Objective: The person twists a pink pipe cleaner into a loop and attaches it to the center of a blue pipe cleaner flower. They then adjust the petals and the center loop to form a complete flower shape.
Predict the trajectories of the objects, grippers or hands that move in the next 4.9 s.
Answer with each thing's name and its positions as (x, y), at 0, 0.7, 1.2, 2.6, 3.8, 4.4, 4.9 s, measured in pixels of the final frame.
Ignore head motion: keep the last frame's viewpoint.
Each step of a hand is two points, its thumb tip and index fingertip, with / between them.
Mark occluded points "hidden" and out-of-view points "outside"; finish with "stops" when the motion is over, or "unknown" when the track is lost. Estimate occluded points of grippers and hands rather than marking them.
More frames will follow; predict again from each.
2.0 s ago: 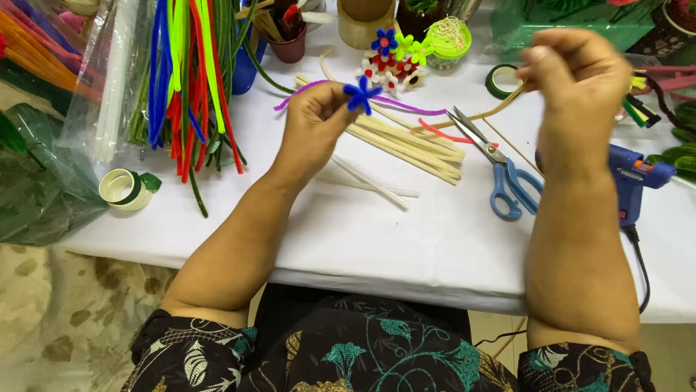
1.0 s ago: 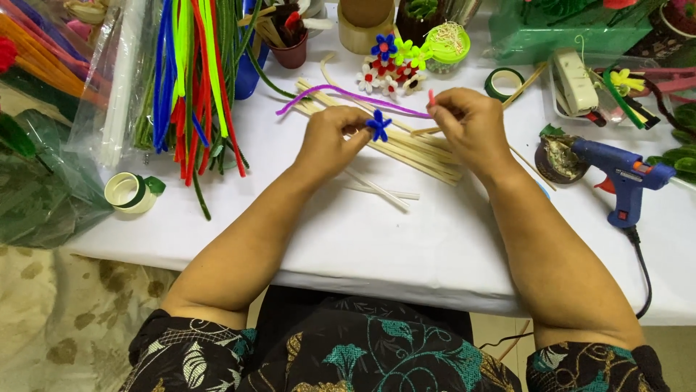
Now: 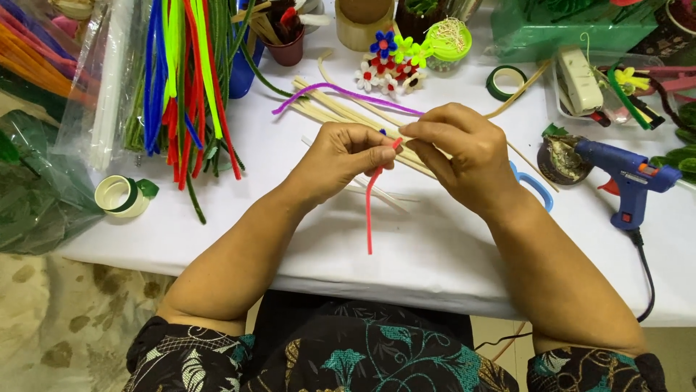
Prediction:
blue pipe cleaner flower: (383, 133) (380, 132) hidden hidden hidden (361, 146) (367, 150)
pink pipe cleaner: (370, 191) (387, 181) (400, 146) (392, 175) (378, 159) (403, 141) (373, 161)
left hand: (396, 152)/(396, 149) (413, 153)/(412, 136) (393, 144)/(401, 139) (410, 147)/(411, 147) (399, 135)/(399, 132) (397, 144)/(398, 143) (396, 136)/(396, 136)
right hand: (411, 132)/(401, 128) (420, 124)/(420, 131) (408, 144)/(409, 144) (415, 136)/(411, 144) (419, 118)/(414, 118) (413, 134)/(412, 140) (420, 119)/(417, 119)

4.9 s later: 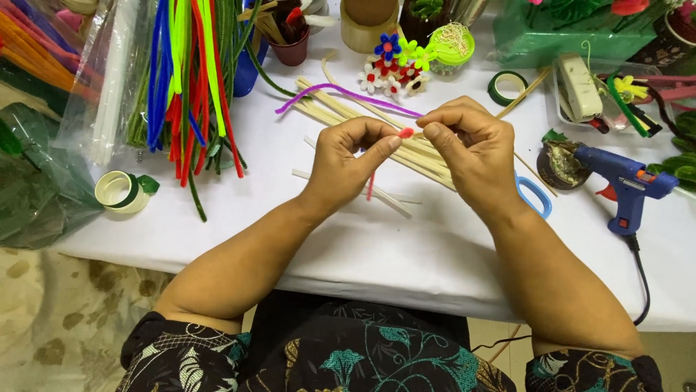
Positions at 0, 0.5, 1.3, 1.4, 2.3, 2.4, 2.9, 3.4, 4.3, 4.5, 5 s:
blue pipe cleaner flower: (371, 152) (377, 155) hidden hidden (385, 132) (385, 134) (383, 143) (382, 151) hidden hidden hidden
pink pipe cleaner: (378, 163) (394, 173) (421, 90) (454, 106) (407, 143) (408, 141) (405, 143) (390, 137) stops
left hand: (400, 139)/(400, 139) (411, 147)/(410, 144) (405, 141)/(408, 130) (401, 140)/(404, 132) (397, 150)/(397, 148) (394, 149)/(396, 149) (395, 150)/(393, 152) (381, 138)/(385, 142) (387, 133)/(390, 137) stops
right hand: (425, 123)/(421, 123) (416, 131)/(414, 142) (411, 138)/(405, 144) (425, 138)/(409, 137) (419, 122)/(414, 132) (419, 123)/(416, 131) (418, 124)/(415, 138) (397, 142)/(397, 153) (405, 140)/(389, 137) (405, 141)/(393, 140) (404, 140)/(397, 144)

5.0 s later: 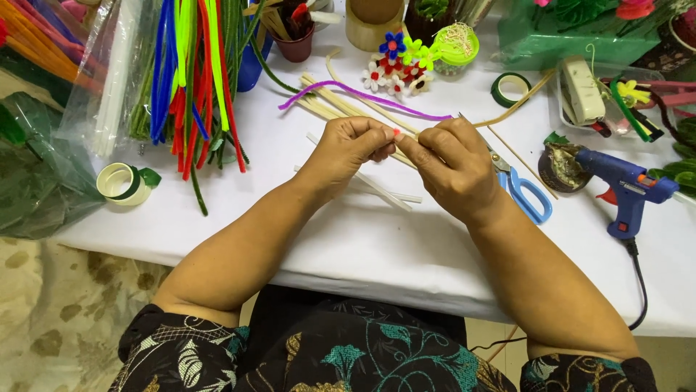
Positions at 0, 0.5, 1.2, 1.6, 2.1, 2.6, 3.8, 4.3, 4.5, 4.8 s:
blue pipe cleaner flower: hidden (387, 148) (384, 153) (386, 149) (364, 147) (387, 144) (385, 144) (398, 129) (401, 135) (401, 139)
pink pipe cleaner: (396, 133) (396, 135) (400, 133) (396, 135) (395, 139) (397, 137) (449, 97) (493, 93) (481, 106) (471, 113)
left hand: (394, 133)/(399, 138) (389, 137)/(392, 139) (393, 135)/(398, 133) (390, 135)/(395, 137) (392, 137)/(389, 143) (377, 119)/(372, 128) (375, 150)/(379, 141) (399, 128)/(397, 129) (402, 134)/(398, 136) (404, 136)/(401, 138)
right hand: (408, 138)/(401, 142) (412, 129)/(410, 141) (413, 131)/(412, 143) (405, 140)/(404, 146) (409, 138)/(409, 149) (423, 134)/(420, 147) (410, 130)/(417, 121) (431, 117)/(433, 115) (419, 124)/(420, 124) (415, 129)/(416, 131)

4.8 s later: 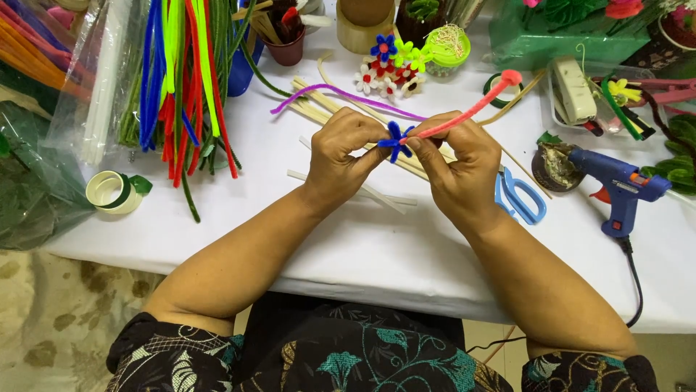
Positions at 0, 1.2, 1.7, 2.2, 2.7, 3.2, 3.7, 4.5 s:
pink pipe cleaner: (464, 117) (448, 131) (451, 136) (447, 114) (445, 116) (436, 118) (433, 125) (421, 120)
left hand: (399, 140)/(395, 142) (401, 153)/(397, 150) stops
right hand: (409, 133)/(410, 134) (407, 146)/(406, 151) (401, 144)/(402, 147) (411, 137)/(412, 135) (409, 137)/(408, 145) (415, 134)/(415, 136) (402, 142)/(403, 149) (410, 139)/(411, 142)

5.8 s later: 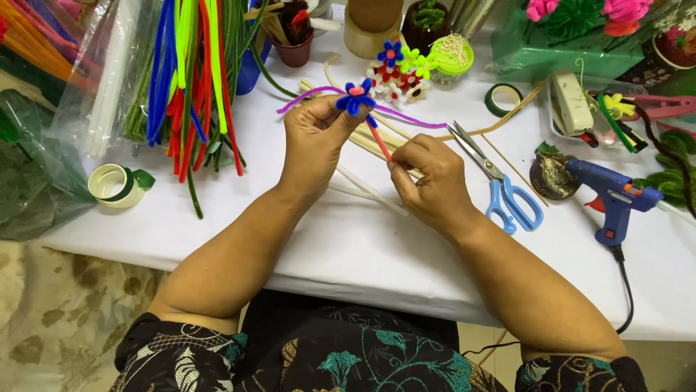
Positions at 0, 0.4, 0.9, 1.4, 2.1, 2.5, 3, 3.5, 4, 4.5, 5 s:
blue pipe cleaner flower: (356, 97) (366, 106) (402, 144) (400, 141) (401, 141) (401, 148) (399, 151) (402, 156) (397, 142) (402, 152) (400, 144)
pink pipe cleaner: (376, 135) (368, 104) (406, 146) (396, 130) (410, 117) (415, 121) (423, 126) (422, 122) (423, 137) hidden hidden
left hand: (369, 102)/(368, 100) (375, 111)/(373, 110) (401, 142)/(400, 140) (386, 147)/(401, 131) (401, 149)/(401, 135) (402, 148)/(406, 138) (401, 156)/(402, 142) (403, 167)/(407, 154) (401, 145)/(403, 131) (404, 159)/(404, 145) (406, 151)/(407, 136)
right hand: (394, 159)/(392, 166) (405, 151)/(405, 140) (409, 143)/(412, 142) (406, 144)/(411, 144) (385, 151)/(392, 145) (408, 148)/(410, 142) (409, 145)/(409, 152) (410, 166)/(407, 172) (421, 136)/(420, 120) (408, 146)/(408, 158) (412, 152)/(410, 154)

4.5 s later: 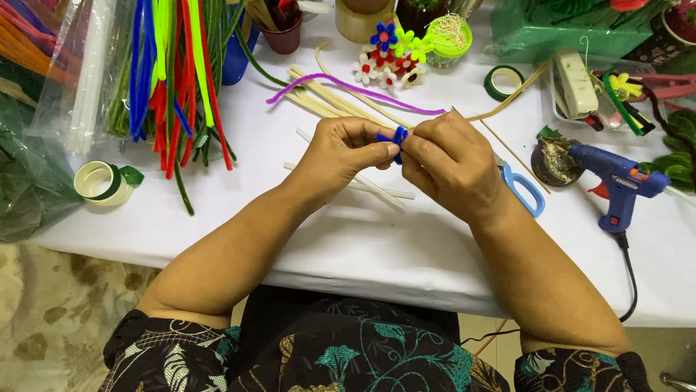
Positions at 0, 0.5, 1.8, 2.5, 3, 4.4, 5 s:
pink pipe cleaner: hidden hidden hidden (401, 133) (399, 163) (385, 107) (399, 99)
right hand: (402, 136)/(403, 149) (408, 142)/(406, 145) (404, 133)/(407, 143) (404, 145)/(406, 155) (407, 131)/(402, 137) (403, 133)/(397, 128) (403, 134)/(400, 144)

